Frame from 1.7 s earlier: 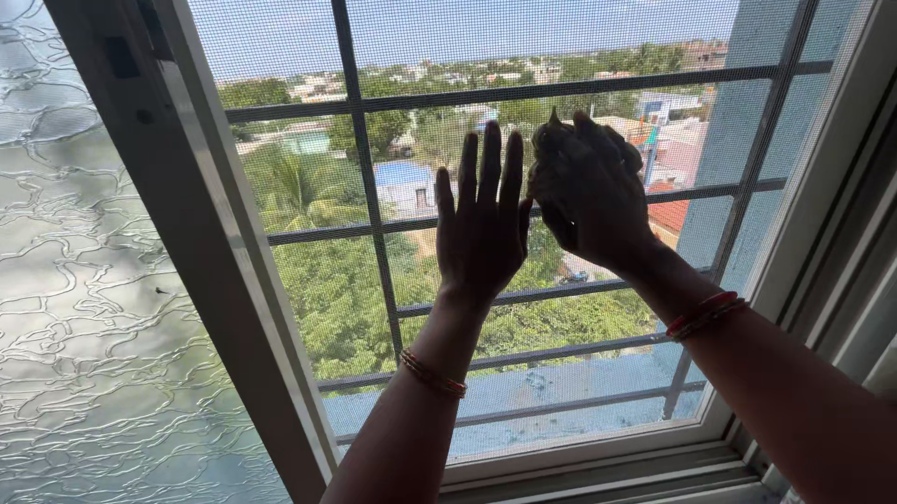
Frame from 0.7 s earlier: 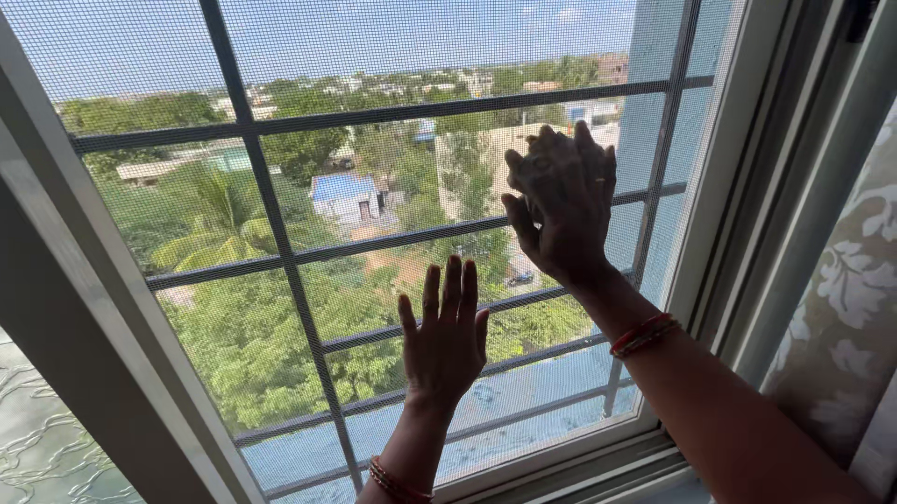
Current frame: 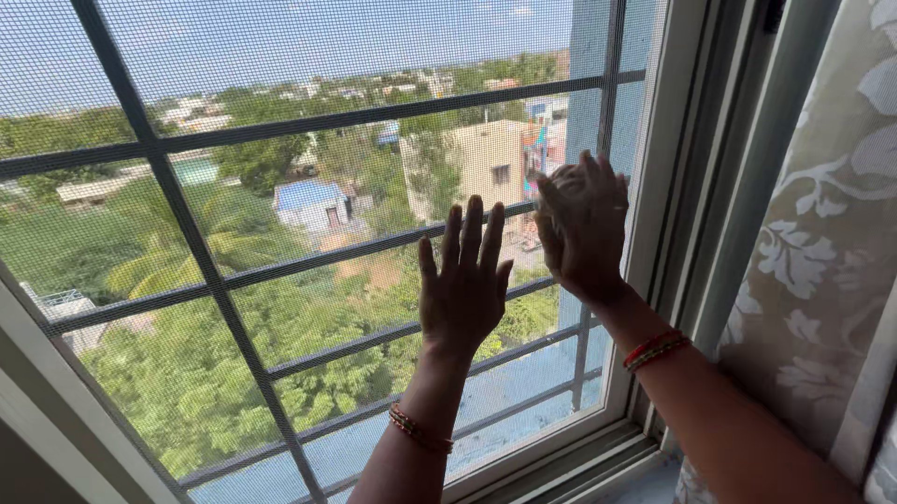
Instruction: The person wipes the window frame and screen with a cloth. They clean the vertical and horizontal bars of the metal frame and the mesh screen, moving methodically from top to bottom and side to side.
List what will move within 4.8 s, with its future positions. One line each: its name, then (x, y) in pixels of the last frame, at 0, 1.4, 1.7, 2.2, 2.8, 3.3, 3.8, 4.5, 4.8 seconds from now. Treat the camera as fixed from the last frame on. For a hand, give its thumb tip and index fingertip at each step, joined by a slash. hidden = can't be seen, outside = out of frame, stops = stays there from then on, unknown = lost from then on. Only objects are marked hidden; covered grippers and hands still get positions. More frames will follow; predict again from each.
crumpled beige cleaning cloth: (572, 196) (645, 112) (629, 225) (611, 335) (573, 286) (555, 389) (464, 266) (456, 395) (439, 429)
left hand: (511, 257)/(499, 205) (539, 334)/(534, 293) (538, 333)/(532, 292) (541, 339)/(530, 291) (525, 341)/(513, 300) (520, 433)/(515, 384) (397, 313)/(353, 269) (421, 428)/(402, 388) (383, 442)/(354, 404)
right hand: (536, 212)/(539, 180) (616, 132)/(631, 89) (598, 240)/(615, 205) (585, 347)/(591, 319) (540, 302)/(551, 267) (537, 412)/(527, 384) (434, 287)/(448, 234) (423, 424)/(421, 384) (413, 473)/(391, 452)

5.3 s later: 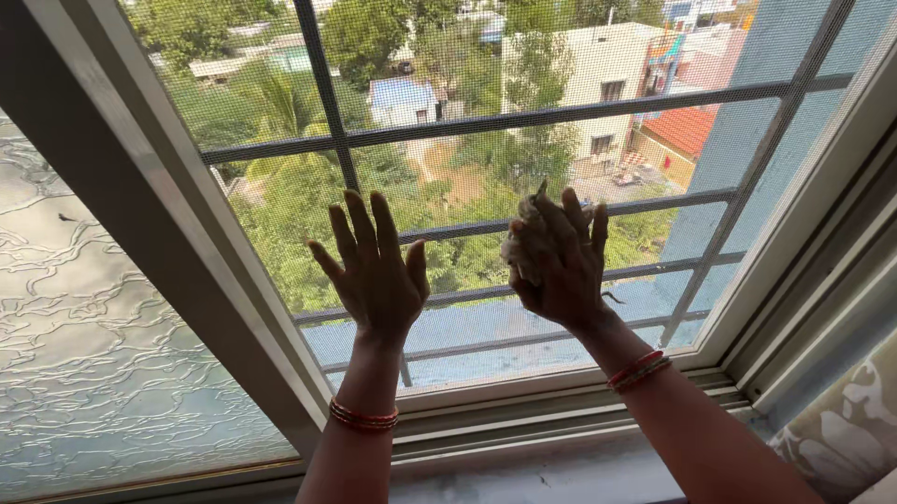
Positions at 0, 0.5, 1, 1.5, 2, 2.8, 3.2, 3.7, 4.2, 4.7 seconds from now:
crumpled beige cleaning cloth: (541, 235) (500, 347) (495, 199) (451, 331) (426, 221) (443, 303) (423, 290) (369, 228) (366, 350) (314, 314)
left hand: (419, 240)/(375, 195) (450, 329)/(418, 287) (468, 273)/(371, 221) (386, 293)/(331, 215) (362, 292)/(321, 242) (414, 313)/(319, 266) (384, 324)/(295, 281) (417, 378)/(316, 304) (367, 392)/(269, 349) (355, 421)/(271, 376)
right hand: (512, 262)/(516, 220) (493, 367)/(480, 344) (471, 218)/(478, 197) (450, 352)/(422, 341) (385, 248)/(375, 238) (416, 348)/(398, 316) (405, 322)/(396, 312) (330, 289)/(311, 254) (364, 384)/(330, 368) (298, 346)/(277, 318)

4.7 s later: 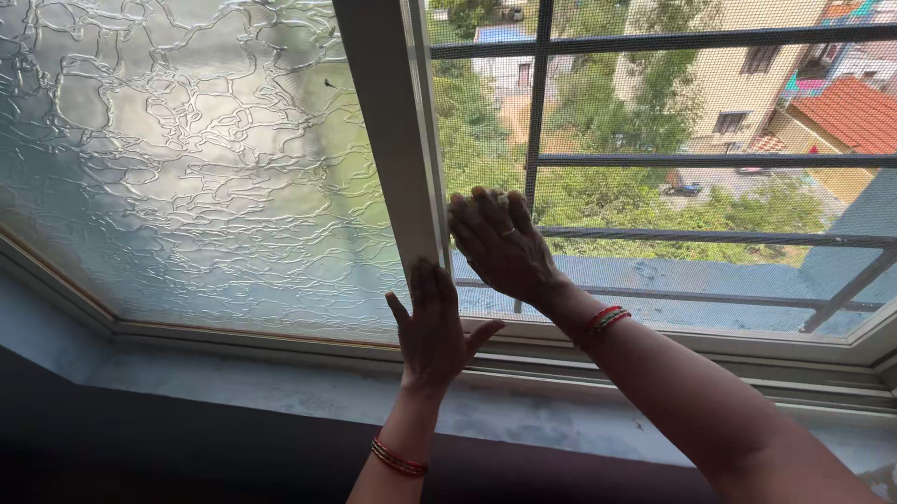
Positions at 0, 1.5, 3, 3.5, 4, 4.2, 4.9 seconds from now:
crumpled beige cleaning cloth: (484, 217) (613, 295) (832, 273) (874, 317) outside (895, 240) outside
left hand: (502, 320)/(435, 267) (576, 341)/(529, 273) (755, 337)/(748, 264) (771, 333)/(760, 259) (738, 281)/(759, 232) (757, 289)/(760, 227) (761, 295)/(753, 229)
right hand: (464, 244)/(452, 215) (598, 325)/(569, 308) (764, 305)/(794, 258) (863, 321)/(864, 293) (794, 244)/(892, 202) (813, 257)/(838, 225) outside

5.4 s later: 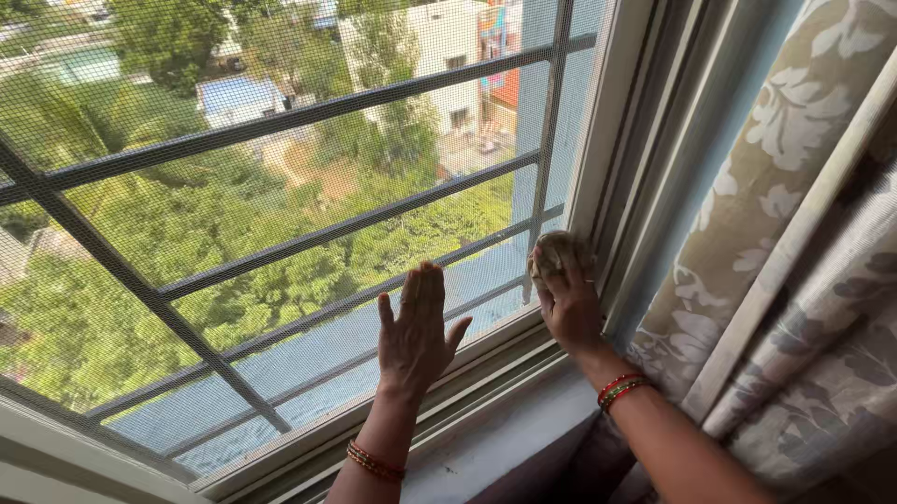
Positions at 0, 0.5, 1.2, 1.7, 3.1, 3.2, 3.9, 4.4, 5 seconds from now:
crumpled beige cleaning cloth: (559, 259) (579, 238) (548, 308) (452, 366) (336, 436) (358, 426) outside (407, 399) (392, 355)
left hand: (470, 316)/(435, 266) (483, 334)/(451, 281) (495, 367)/(461, 306) (442, 413)/(422, 365) outside/(232, 483) outside/(231, 488) outside (337, 503)/(256, 461) (338, 466)/(261, 425)
right hand: (535, 278)/(537, 249) (570, 263)/(568, 228) (562, 331)/(550, 307) (453, 388)/(439, 362) (358, 447)/(325, 454) (387, 438)/(344, 452) outside (422, 413)/(402, 405) (372, 396)/(352, 364)

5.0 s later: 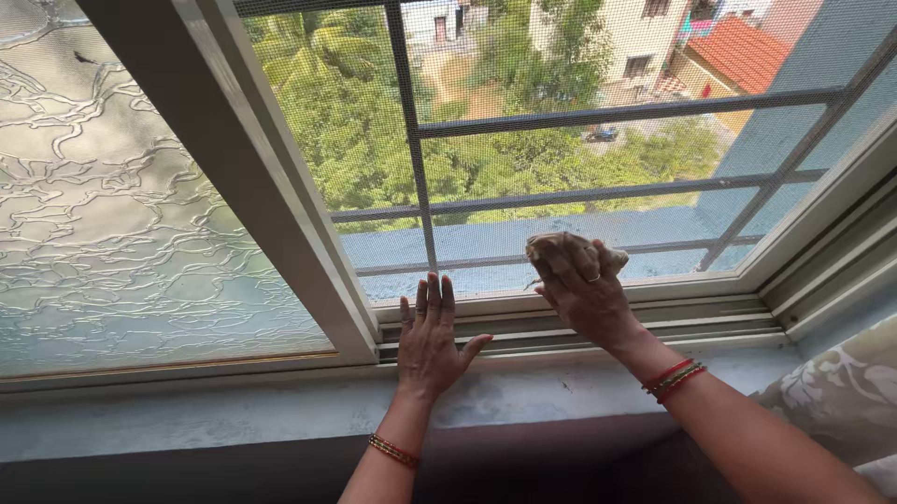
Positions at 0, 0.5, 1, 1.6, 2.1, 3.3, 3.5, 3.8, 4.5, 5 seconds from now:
crumpled beige cleaning cloth: (572, 258) (537, 320) (744, 297) (583, 321) (721, 302) (687, 303) (653, 308) (515, 326) (655, 303) (547, 313)
left hand: (490, 337)/(442, 278) (531, 347)/(501, 286) (543, 358)/(518, 291) (545, 362)/(515, 296) (515, 349)/(479, 298) (493, 355)/(449, 311) (483, 372)/(439, 318) (444, 380)/(403, 334) (436, 380)/(417, 335) (528, 378)/(507, 323)
right hand: (538, 289)/(534, 253) (530, 345)/(515, 320) (730, 311)/(730, 294) (563, 336)/(568, 301) (710, 317)/(702, 294) (673, 314)/(682, 295) (625, 317)/(639, 305) (499, 334)/(502, 319) (648, 315)/(649, 301) (546, 338)/(540, 316)

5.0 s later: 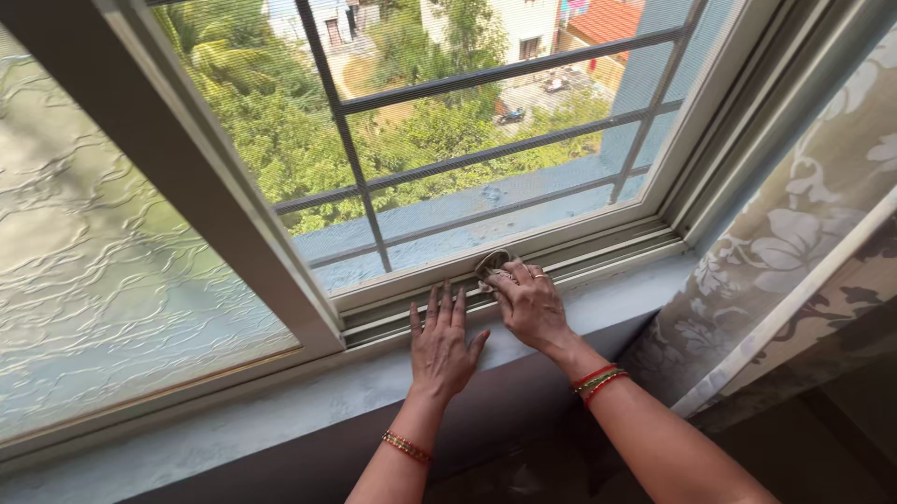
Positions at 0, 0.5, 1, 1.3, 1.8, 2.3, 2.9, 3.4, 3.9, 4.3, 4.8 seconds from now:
crumpled beige cleaning cloth: (496, 270) (662, 221) (697, 257) (687, 257) (544, 304) (456, 310) (326, 408) (367, 311) (360, 285) (348, 324) (261, 187)
left hand: (489, 333)/(461, 287) (507, 320)/(473, 272) (543, 317)/(508, 269) (538, 319)/(505, 270) (497, 334)/(484, 292) (385, 372)/(376, 337) (292, 398)/(286, 368) (346, 375)/(340, 345) (309, 359)/(286, 321) (289, 326)/(248, 283) (274, 288)/(230, 238)
right hand: (499, 293)/(490, 275) (645, 228)/(654, 217) (691, 269)/(694, 251) (682, 273)/(677, 258) (550, 314)/(553, 310) (455, 329)/(455, 316) (334, 420)/(318, 385) (366, 342)/(356, 313) (366, 289)/(360, 268) (363, 339)/(344, 324) (247, 202)/(240, 148)

